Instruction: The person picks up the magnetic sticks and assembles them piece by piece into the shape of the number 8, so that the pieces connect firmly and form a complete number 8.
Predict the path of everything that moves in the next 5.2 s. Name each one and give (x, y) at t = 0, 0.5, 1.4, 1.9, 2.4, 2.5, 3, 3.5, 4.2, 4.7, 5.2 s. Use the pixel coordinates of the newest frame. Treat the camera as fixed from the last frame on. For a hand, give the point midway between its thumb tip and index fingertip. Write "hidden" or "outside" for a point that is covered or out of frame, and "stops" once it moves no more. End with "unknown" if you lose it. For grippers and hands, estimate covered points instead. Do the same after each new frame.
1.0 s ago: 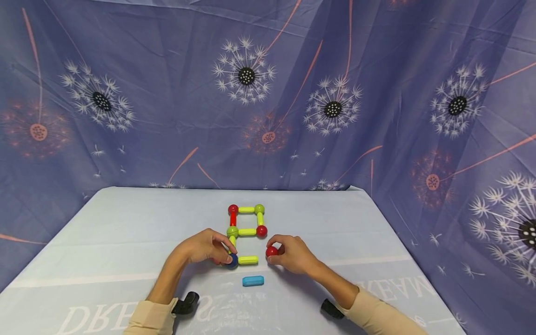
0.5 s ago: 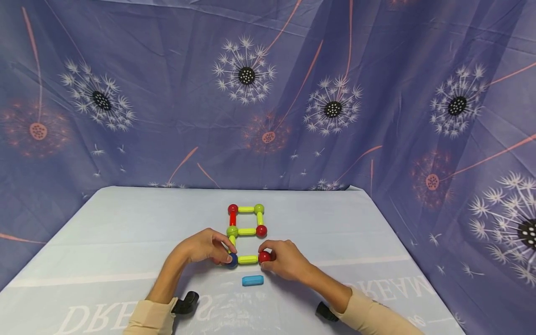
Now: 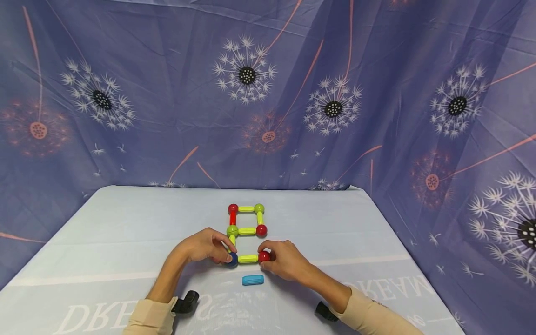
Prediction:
light blue magnetic stick: (253, 279) (253, 279) (253, 279) (253, 280) (256, 265) (258, 262) (265, 237) (265, 235) (263, 238) stops
right hand: (259, 263) (257, 259) (250, 287) (250, 286) (252, 269) (253, 264) (262, 239) (263, 236) (261, 240) stops

